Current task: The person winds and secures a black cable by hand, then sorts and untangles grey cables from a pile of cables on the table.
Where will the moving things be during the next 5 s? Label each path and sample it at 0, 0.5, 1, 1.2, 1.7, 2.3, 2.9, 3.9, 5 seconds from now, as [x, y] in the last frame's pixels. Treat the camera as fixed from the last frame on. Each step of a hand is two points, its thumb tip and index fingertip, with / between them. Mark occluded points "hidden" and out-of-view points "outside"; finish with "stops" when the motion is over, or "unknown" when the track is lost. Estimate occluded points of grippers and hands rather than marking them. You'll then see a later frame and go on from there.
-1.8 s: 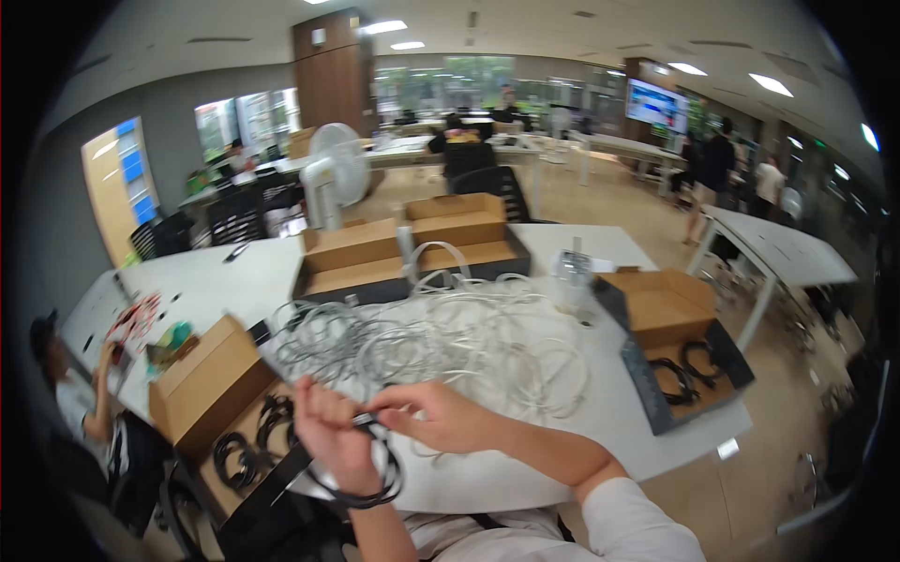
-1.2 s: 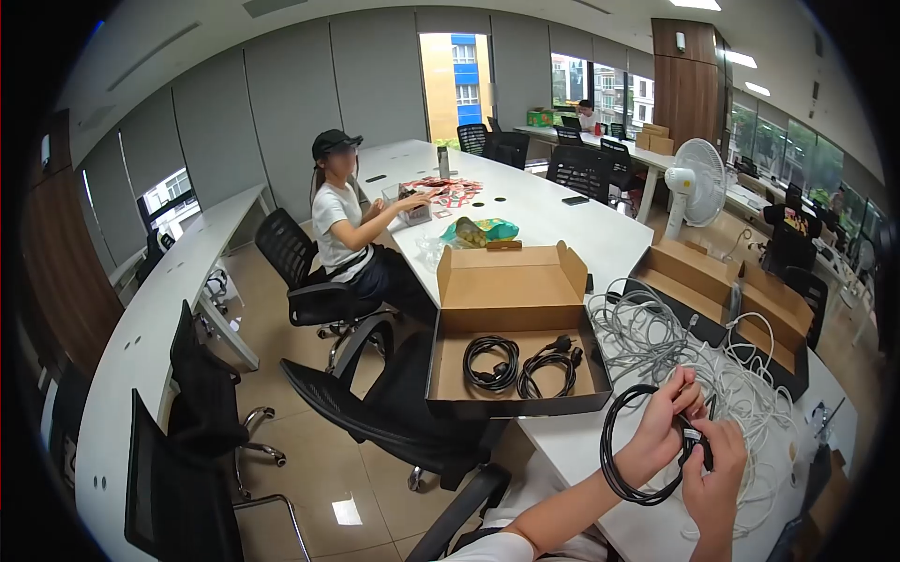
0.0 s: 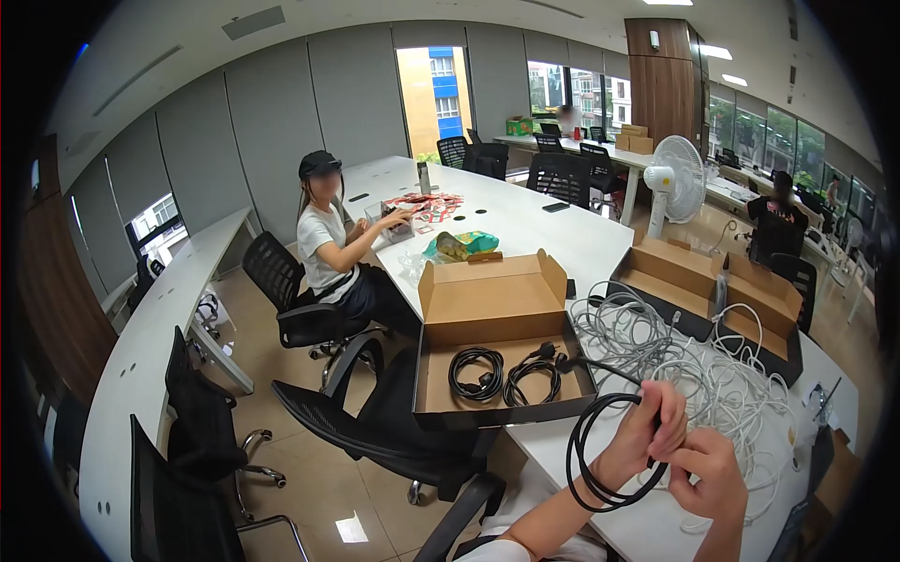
black power cable: [616, 450] [624, 464] [671, 475] [677, 466] [676, 457] [682, 452] [697, 450] [702, 432] [685, 429]
left hand: [640, 380]/[663, 419] [681, 417]/[718, 390] [718, 433]/[720, 407] [710, 415]/[709, 392] [705, 395]/[703, 384] [701, 390]/[706, 367] [710, 407]/[720, 403] [705, 405]/[709, 409] [700, 401]/[700, 406]
right hand: [675, 472]/[661, 458] [682, 469]/[669, 463] [717, 432]/[715, 426] [734, 452]/[726, 413] [695, 472]/[705, 419] [663, 502]/[691, 422] [721, 456]/[708, 454] [737, 443]/[723, 402] [712, 411]/[718, 391]

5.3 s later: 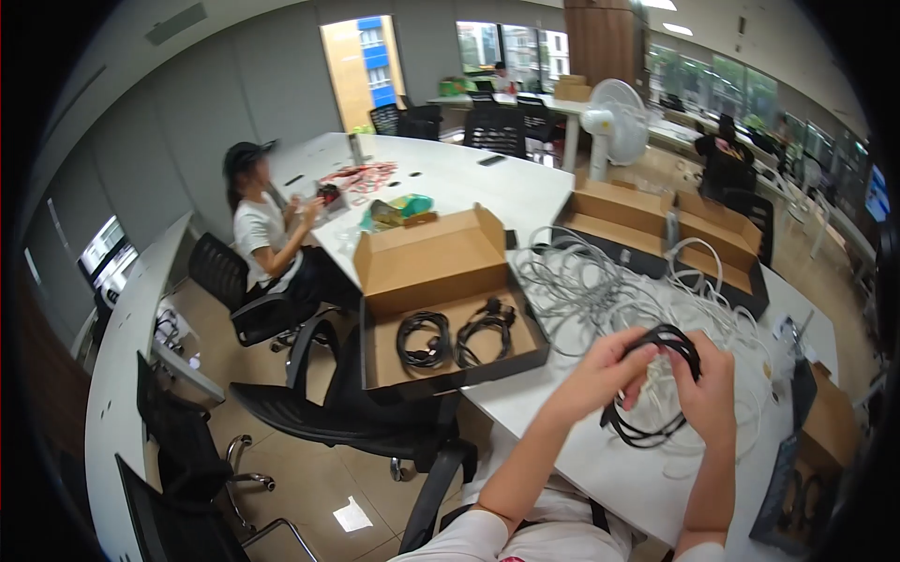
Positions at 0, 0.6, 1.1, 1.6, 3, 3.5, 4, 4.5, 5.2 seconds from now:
black power cable: [652, 386] [655, 364] [665, 374] [651, 384] [662, 400] [654, 422] [654, 452] [646, 439] [646, 428]
left hand: [653, 347]/[662, 352] [632, 319]/[641, 326] [668, 359]/[667, 337] [645, 352]/[653, 342] [671, 391]/[677, 376] [670, 409]/[683, 375] [679, 444]/[691, 351] [651, 426]/[680, 356] [665, 419]/[691, 348]
right hand: [674, 357]/[678, 343] [686, 368]/[691, 345] [703, 374]/[709, 346] [681, 411]/[681, 380] [683, 432]/[689, 407] [687, 445]/[686, 394] [683, 447]/[682, 411] [687, 461]/[679, 413] [681, 434]/[685, 397]

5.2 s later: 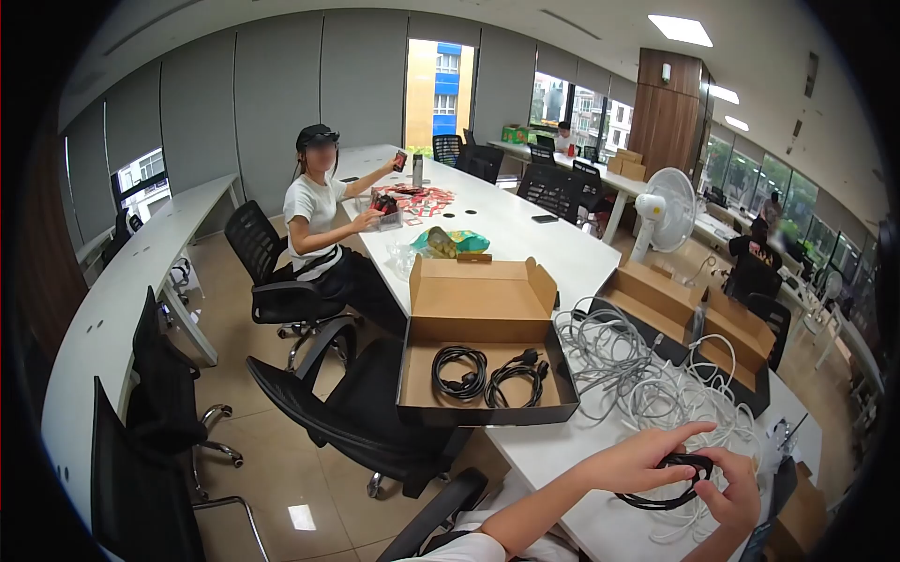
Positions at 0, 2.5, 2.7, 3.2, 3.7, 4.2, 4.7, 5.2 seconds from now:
black power cable: [667, 481] hidden [742, 497] [733, 465] [747, 488] [772, 494] hidden hidden

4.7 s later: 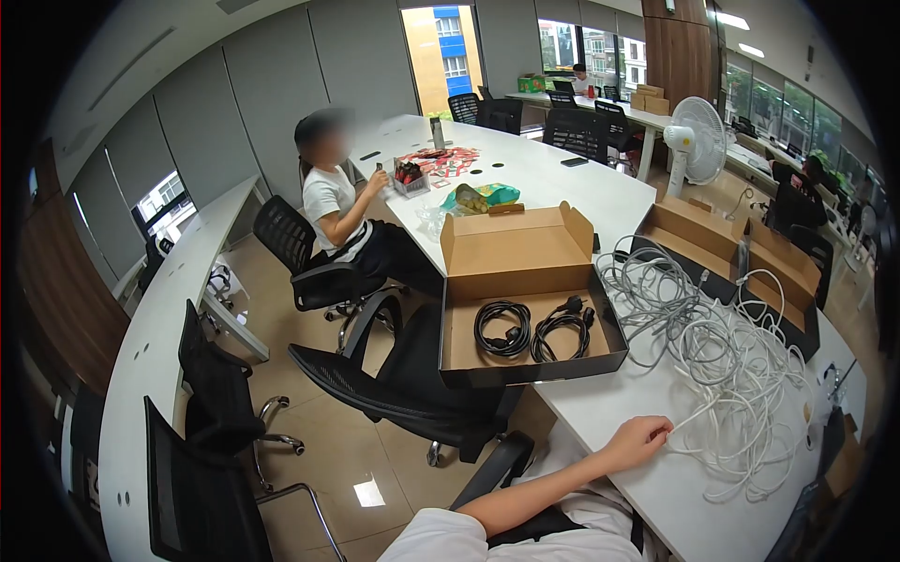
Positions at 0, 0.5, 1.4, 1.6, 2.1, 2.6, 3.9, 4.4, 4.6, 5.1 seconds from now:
tangled grey cable: [668, 301] [668, 301] [668, 301] [668, 301] [668, 301] [659, 312] [698, 408] [694, 402] [693, 400] [689, 395]

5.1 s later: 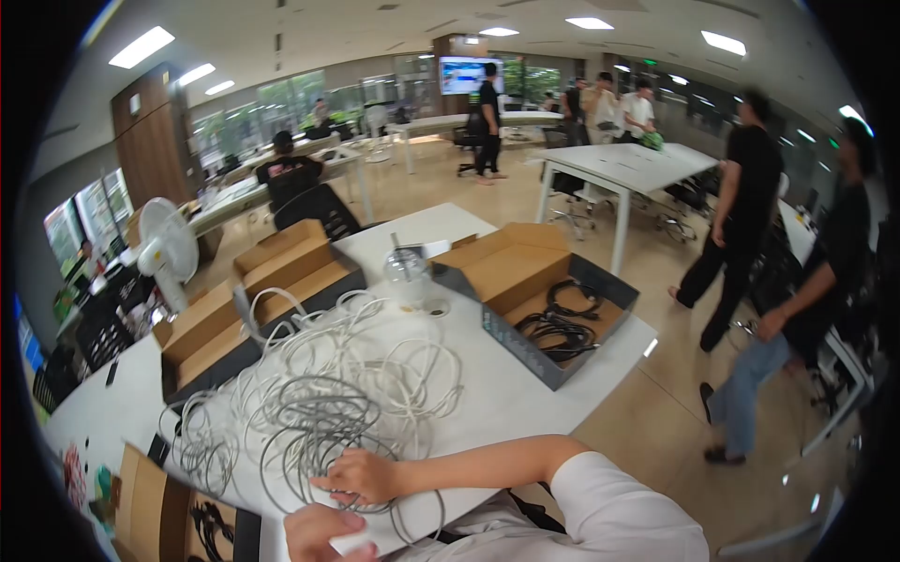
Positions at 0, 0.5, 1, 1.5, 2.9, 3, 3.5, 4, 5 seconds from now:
tangled grey cable: [321, 438] [317, 431] [322, 418] [343, 366] [335, 431] [332, 434] [361, 413] [377, 421] [365, 454]
left hand: outside/[365, 538] [402, 490]/[403, 465] [356, 474]/[352, 452] [344, 475]/[312, 445] [316, 486]/[310, 458] [326, 483]/[320, 454] [338, 492]/[328, 469] [371, 530]/[349, 477] [354, 475]/[336, 436]
right hand: [339, 497]/[315, 481] [344, 499]/[337, 488] [344, 483]/[335, 477] [346, 385]/[331, 375] [370, 449]/[348, 416] [371, 444]/[348, 420] [390, 384]/[374, 374] [403, 417]/[396, 409] [375, 457]/[343, 438]

